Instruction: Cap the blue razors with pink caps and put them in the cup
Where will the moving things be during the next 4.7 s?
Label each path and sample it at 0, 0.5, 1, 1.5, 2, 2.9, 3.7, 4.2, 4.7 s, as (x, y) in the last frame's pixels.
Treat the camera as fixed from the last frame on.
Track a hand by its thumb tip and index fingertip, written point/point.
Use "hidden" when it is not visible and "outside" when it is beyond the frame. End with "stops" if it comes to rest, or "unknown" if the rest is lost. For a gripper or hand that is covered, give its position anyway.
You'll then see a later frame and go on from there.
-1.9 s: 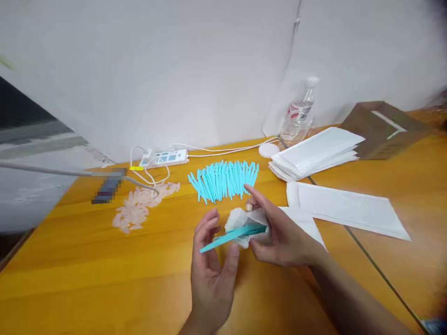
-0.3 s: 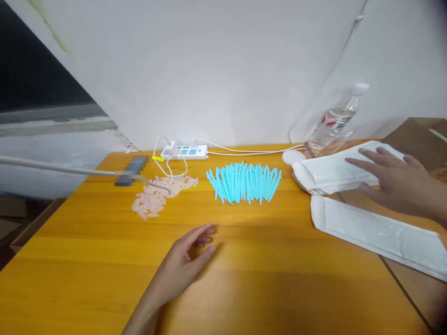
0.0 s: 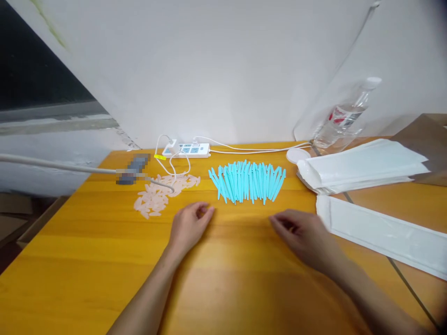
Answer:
blue razor: hidden hidden (216, 201) (217, 212) (228, 217) (249, 224) (245, 224) (245, 227) (249, 234)
translucent pink cap: hidden hidden hidden hidden hidden (224, 215) (232, 228) (230, 231) (231, 236)
left hand: (213, 209)/(210, 209) (218, 194)/(216, 198) (218, 210)/(216, 217) (218, 233)/(216, 240) (160, 220)/(160, 217) (221, 216)/(223, 220) (231, 225)/(233, 231) (234, 230)/(236, 231) (209, 215)/(212, 215)
right hand: (275, 220)/(276, 228) (228, 208)/(235, 220) (220, 199)/(221, 200) (217, 218)/(219, 230) unknown

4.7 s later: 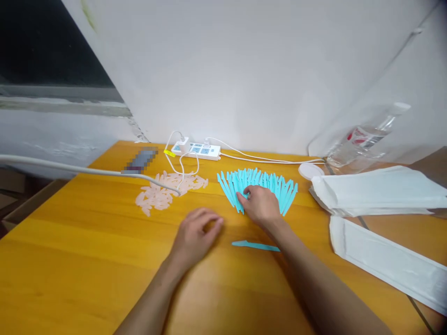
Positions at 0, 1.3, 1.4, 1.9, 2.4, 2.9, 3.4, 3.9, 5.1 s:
blue razor: hidden (268, 229) (268, 228) (266, 228) (265, 238) (266, 253) stops
blue razor: hidden hidden hidden hidden hidden hidden (288, 201) (258, 222) (257, 223)
translucent pink cap: hidden hidden (221, 213) (240, 224) (245, 236) (249, 246) (240, 250) stops
left hand: (219, 221)/(221, 221) (211, 215)/(212, 214) (222, 215)/(223, 215) (239, 225)/(240, 224) (247, 236)/(252, 235) (255, 255)/(258, 247) (245, 246)/(249, 239) (188, 200)/(186, 201) (230, 217)/(230, 213)
right hand: (242, 193)/(246, 195) (273, 230)/(270, 236) (272, 230)/(269, 235) (271, 231)/(268, 235) (266, 237)/(262, 240) (280, 206)/(282, 208) (285, 197)/(286, 201) (269, 227)/(268, 234) (267, 227)/(264, 234)

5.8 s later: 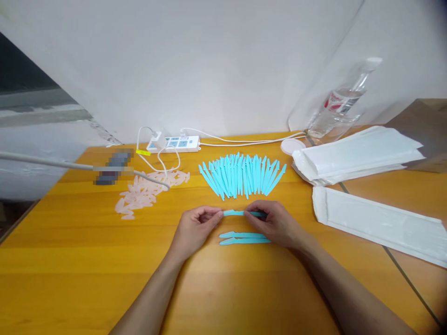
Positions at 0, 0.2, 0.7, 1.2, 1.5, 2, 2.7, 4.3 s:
blue razor: (244, 213) (244, 224) (247, 230) stops
blue razor: hidden hidden hidden (221, 180) (241, 203) (247, 211) (252, 202) (247, 224)
translucent pink cap: (226, 213) (228, 224) (227, 232) stops
translucent pink cap: hidden hidden hidden hidden (184, 188) (213, 212) (224, 206) (230, 224)
left hand: (222, 214)/(221, 213) (230, 226)/(233, 226) (217, 212)/(222, 211) (175, 186)/(176, 184) (182, 189)/(181, 188) (188, 206)/(192, 201) (227, 210)/(229, 210) (228, 223)/(233, 219)
right hand: (247, 214)/(247, 219) (246, 222)/(248, 230) (239, 195)/(243, 198) (224, 180)/(224, 181) (245, 204)/(248, 207) (252, 213)/(251, 219) (259, 202)/(260, 215) (251, 216)/(256, 224)

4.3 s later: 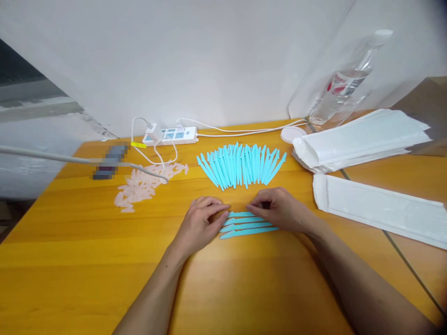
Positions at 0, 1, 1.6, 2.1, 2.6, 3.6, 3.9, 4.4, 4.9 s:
blue razor: (248, 232) (263, 261) (251, 269) stops
blue razor: (247, 226) (263, 255) (248, 262) stops
blue razor: (247, 221) (261, 248) (249, 255) stops
blue razor: (247, 214) (256, 243) (248, 247) stops
blue razor: hidden (281, 168) (249, 189) (237, 201) (240, 202) (243, 240) (249, 241) stops
blue razor: hidden hidden hidden hidden hidden (268, 170) (268, 170) (275, 168) (278, 174)
translucent pink cap: (230, 215) hidden (224, 248) stops
translucent pink cap: hidden hidden hidden (189, 192) (214, 200) (226, 238) stops
left hand: (227, 214)/(232, 209) (249, 271)/(265, 253) (188, 170)/(188, 169) (193, 193)/(195, 195) (208, 201)/(207, 201) (225, 234)/(222, 243) (188, 191)/(190, 200) (177, 186)/(181, 193) (179, 176)/(179, 176)
right hand: (250, 206)/(256, 214) (279, 170)/(282, 177) (258, 193)/(257, 197) (245, 201)/(245, 208) (244, 200)/(244, 207) (245, 236)/(255, 245) (270, 174)/(275, 178) (275, 171)/(281, 176) (278, 182)/(283, 185)

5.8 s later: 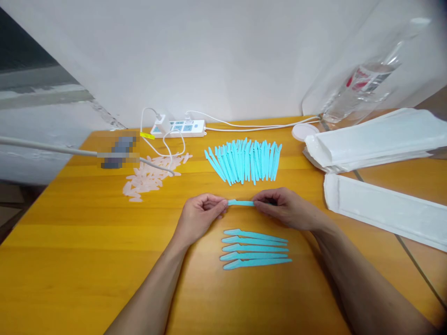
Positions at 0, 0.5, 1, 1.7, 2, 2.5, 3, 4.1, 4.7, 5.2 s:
blue razor: (250, 203) (255, 226) (255, 231) stops
blue razor: hidden hidden (275, 162) (252, 192) (245, 199) (247, 196) (246, 199) (253, 222) stops
blue razor: hidden hidden hidden (278, 162) (278, 162) (278, 162) (278, 162) (278, 162) (280, 162) (287, 161)
translucent pink cap: (230, 202) (234, 225) (231, 230) stops
translucent pink cap: hidden hidden hidden hidden (202, 183) (217, 195) (220, 199) (232, 226) stops
left hand: (228, 203)/(226, 205) (234, 228)/(244, 223) (216, 208)/(225, 201) (175, 177)/(180, 178) (202, 184)/(203, 178) (212, 196)/(212, 192) (216, 195)/(213, 201) (229, 228)/(233, 222) (232, 246)/(239, 220) (232, 249)/(238, 218)
right hand: (255, 205)/(253, 212) (260, 211)/(265, 221) (277, 164)/(283, 165) (267, 191)/(267, 197) (260, 199)/(254, 200) (262, 197)/(254, 199) (261, 199)/(252, 201) (264, 197)/(263, 201) (281, 164)/(285, 162) unknown

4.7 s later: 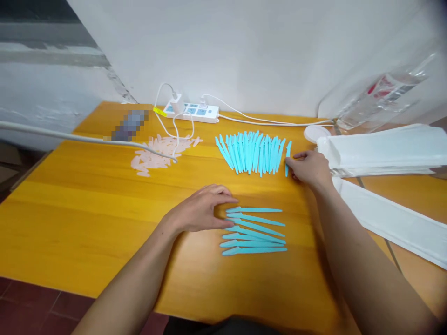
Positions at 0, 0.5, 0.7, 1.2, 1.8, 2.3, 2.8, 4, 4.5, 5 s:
blue razor: (288, 158) (297, 156) (301, 155) (295, 159) (297, 157) (298, 158) (262, 182) (259, 181) (257, 184) (256, 199)
translucent pink cap: hidden hidden hidden hidden hidden hidden hidden (182, 167) (231, 182) (238, 197)
left hand: (234, 226)/(243, 204) (233, 229)/(243, 202) (235, 223)/(244, 200) (236, 214)/(245, 199) (236, 237)/(249, 197) (236, 236)/(249, 197) (192, 166)/(192, 162) (180, 168)/(182, 165) (229, 185)/(231, 184) (234, 197)/(239, 196)

